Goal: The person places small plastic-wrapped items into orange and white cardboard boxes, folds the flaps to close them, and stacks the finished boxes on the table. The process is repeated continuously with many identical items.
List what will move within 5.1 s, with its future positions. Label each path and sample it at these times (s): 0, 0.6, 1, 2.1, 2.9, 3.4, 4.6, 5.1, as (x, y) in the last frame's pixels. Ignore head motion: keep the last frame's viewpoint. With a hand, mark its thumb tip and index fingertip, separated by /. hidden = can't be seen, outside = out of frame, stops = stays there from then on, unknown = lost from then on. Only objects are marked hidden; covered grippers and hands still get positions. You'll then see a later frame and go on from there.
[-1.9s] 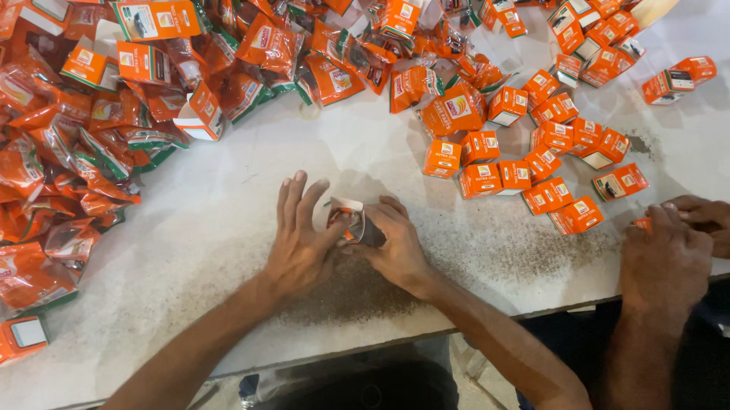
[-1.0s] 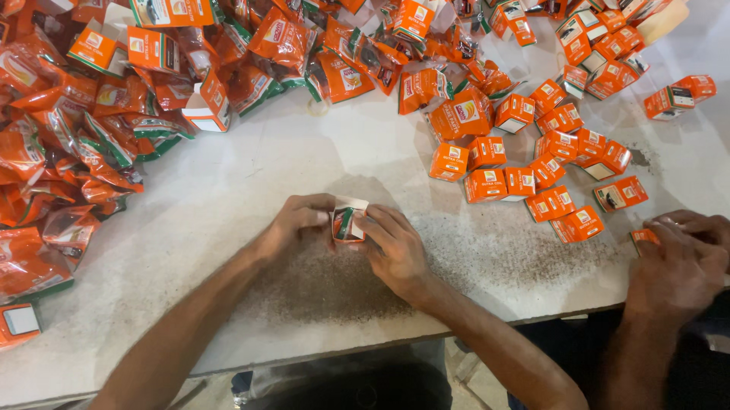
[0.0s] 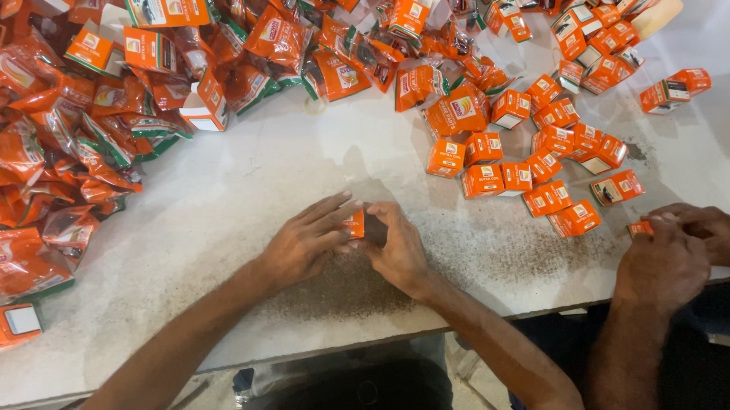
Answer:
orange and white cardboard box: (354, 223) (425, 137) (425, 137) (425, 137) (425, 137) (425, 137) (425, 137) hidden
orange and white cardboard box: (204, 105) (203, 121) (367, 215) (346, 216) (346, 215) (340, 215) (350, 224) (428, 139)
orange and green plastic packet: hidden hidden hidden (260, 189) (342, 217) (337, 218) hidden hidden
orange and green plastic packet: (338, 75) (338, 75) (338, 75) (294, 187) (274, 182) stops
left hand: (345, 246)/(343, 236) (226, 135)/(210, 122) (345, 135)/(339, 145) (277, 203)/(259, 169) (342, 213)/(330, 193) (338, 219)/(337, 209) (332, 252)/(334, 238) (327, 184)/(325, 170)
right hand: (356, 241)/(372, 207) (350, 224)/(373, 176) (350, 232)/(378, 179) (337, 242)/(353, 206) (342, 242)/(356, 207) (346, 242)/(347, 207) (350, 242)/(363, 203) (417, 153)/(443, 117)

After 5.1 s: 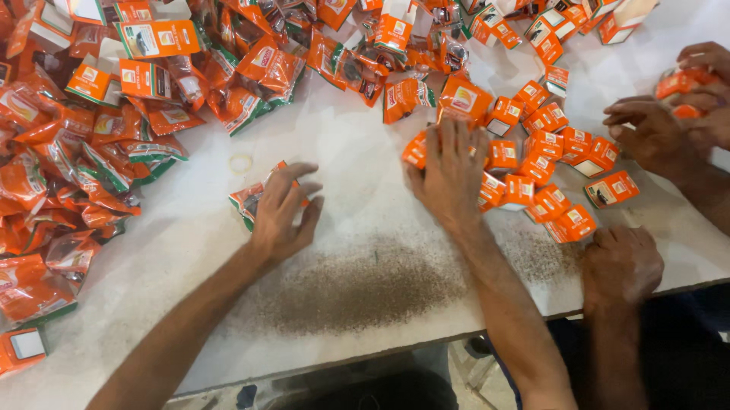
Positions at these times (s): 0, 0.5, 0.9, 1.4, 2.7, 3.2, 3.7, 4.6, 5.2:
orange and white cardboard box: (419, 149) (469, 139) stops
orange and white cardboard box: (394, 30) (404, 32) (355, 196) (354, 224) (330, 224) (329, 226) (336, 226) (448, 108) (448, 108)
orange and white cardboard box: (160, 39) (160, 39) (160, 39) (160, 39) (160, 39) (160, 39) (160, 39) (170, 37) (354, 196)
orange and green plastic packet: (260, 198) (260, 198) (270, 190) (318, 256) (323, 228) hidden hidden hidden hidden
orange and green plastic packet: (241, 110) (241, 110) (241, 110) (241, 110) (241, 110) (241, 110) (241, 110) (241, 110) (258, 115)
left hand: (320, 198)/(317, 185) (411, 49)/(392, 24) (316, 217)/(301, 173) (335, 253)/(316, 248) (323, 229)/(332, 219) (328, 223)/(329, 212) (332, 248)/(333, 229) (183, 53)/outside (305, 124)/(287, 102)
right hand: (410, 163)/(433, 126) (398, 169)/(411, 140) (354, 218)/(365, 178) (346, 250)/(340, 210) (344, 245)/(333, 215) (343, 245)/(339, 226) (344, 248)/(352, 215) (353, 208)/(368, 161) (346, 219)/(353, 182)

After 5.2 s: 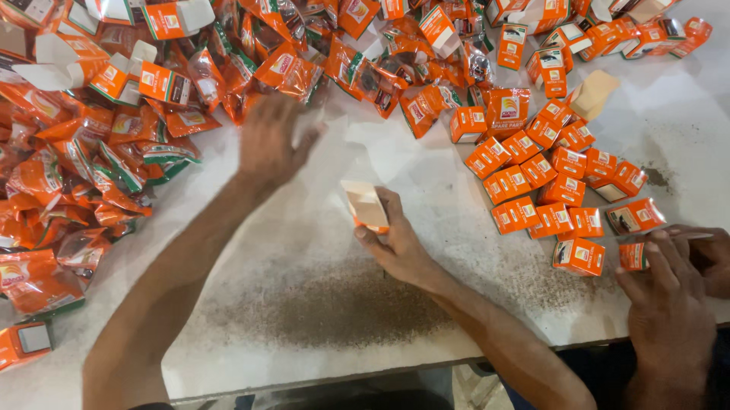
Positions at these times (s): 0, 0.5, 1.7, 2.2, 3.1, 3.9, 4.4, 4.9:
orange and white cardboard box: (366, 208) (350, 218) (360, 220) (355, 216) (353, 219) (361, 223) (401, 175) (446, 133)
orange and white cardboard box: hidden hidden hidden hidden (110, 109) (110, 109) (110, 109) (363, 211)
orange and green plastic packet: (274, 120) (285, 124) (355, 216) (355, 220) hidden hidden hidden hidden
left hand: (321, 131)/(304, 108) (287, 174)/(283, 152) (350, 247)/(355, 223) (355, 220)/(347, 195) (347, 210)/(352, 210) (352, 245)/(354, 228) (241, 166)/(221, 136) (367, 230)/(363, 212)
right hand: (356, 230)/(366, 192) (349, 237)/(351, 197) (354, 250)/(360, 214) (353, 249)/(365, 213) (360, 243)/(358, 215) (359, 241)/(380, 211) (382, 204)/(407, 164) (353, 237)/(379, 176)

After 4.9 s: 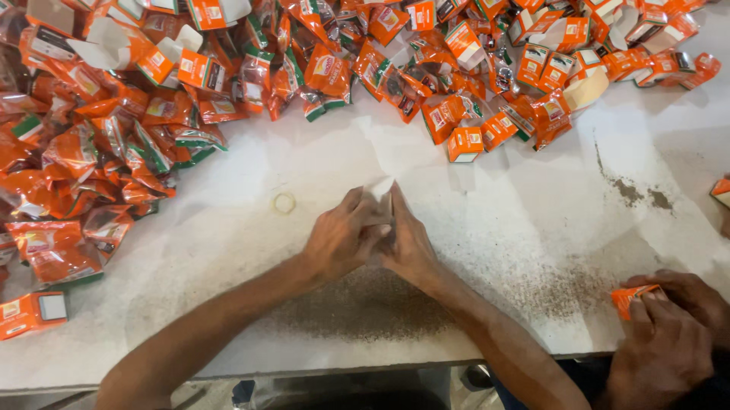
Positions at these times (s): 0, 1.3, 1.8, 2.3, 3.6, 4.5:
orange and white cardboard box: (381, 211) (370, 218) (362, 216) (362, 219) (368, 224) (481, 169)
orange and white cardboard box: hidden hidden (282, 155) (282, 155) (282, 155) (386, 198)
orange and green plastic packet: (327, 73) (364, 214) (359, 219) (359, 218) hidden hidden
left hand: (381, 231)/(379, 213) (369, 237)/(369, 217) (355, 213)/(359, 208) (350, 211)/(360, 213) (357, 254)/(363, 237) (326, 111)/(320, 80)
right hand: (366, 237)/(397, 179) (362, 248)/(373, 216) (362, 246)/(380, 202) (366, 246)/(368, 216) (367, 245)/(381, 205) (376, 223)/(383, 194)

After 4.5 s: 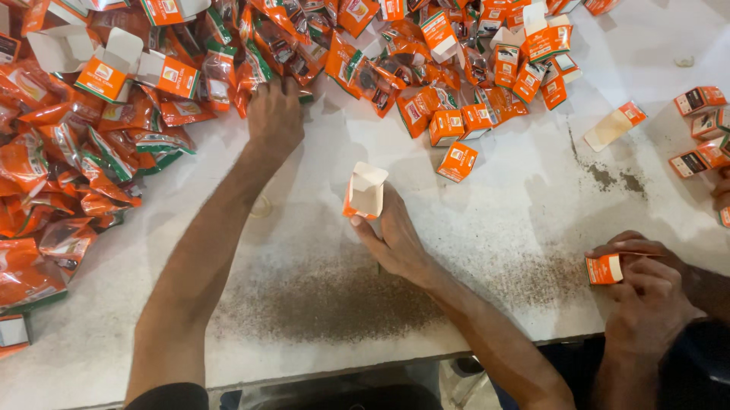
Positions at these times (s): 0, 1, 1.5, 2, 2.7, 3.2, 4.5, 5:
orange and white cardboard box: (365, 194) (355, 217) (350, 209) (347, 216) (343, 217) (336, 224) (342, 229) (365, 195)
orange and green plastic packet: (294, 91) (351, 218) (353, 215) (351, 221) (347, 219) (334, 229) hidden hidden
left hand: (299, 107)/(291, 74) (340, 249)/(360, 218) (352, 238)/(348, 210) (348, 212)/(340, 205) (337, 211)/(334, 205) (321, 218)/(325, 212) (333, 256)/(342, 242) (320, 242)/(320, 215)
right hand: (356, 220)/(361, 191) (351, 248)/(355, 207) (347, 244)/(354, 206) (344, 246)/(355, 205) (346, 244)/(368, 199) (350, 247)/(344, 219) (347, 248)/(364, 222) (360, 211)/(371, 175)

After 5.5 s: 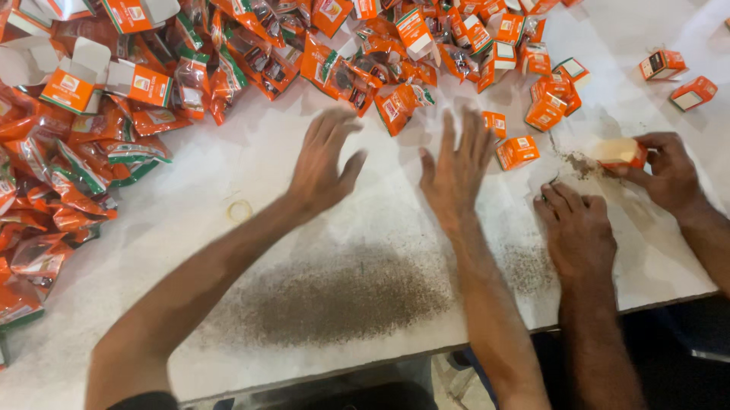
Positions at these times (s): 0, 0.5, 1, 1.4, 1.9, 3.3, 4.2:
orange and white cardboard box: (415, 34) (408, 93) (358, 186) (351, 200) (348, 215) (332, 216) (338, 221)
orange and green plastic packet: hidden hidden (327, 172) (335, 158) (340, 231) (329, 218) hidden
orange and green plastic packet: (323, 66) (320, 90) (264, 134) stops
orange and green plastic packet: (356, 88) (342, 89) (305, 124) stops
orange and green plastic packet: (398, 107) (382, 138) (359, 136) stops
left hand: (364, 151)/(359, 124) (405, 94)/(417, 64) (327, 162)/(343, 169) (333, 174)/(329, 142) (332, 239)/(328, 230) (313, 212)/(323, 210) (333, 247)/(331, 233)
right hand: (418, 148)/(449, 113) (419, 155)/(444, 122) (351, 212)/(369, 170) (347, 228)/(356, 189) (345, 245)/(346, 212) (342, 241)/(336, 209) (341, 239)/(357, 204)

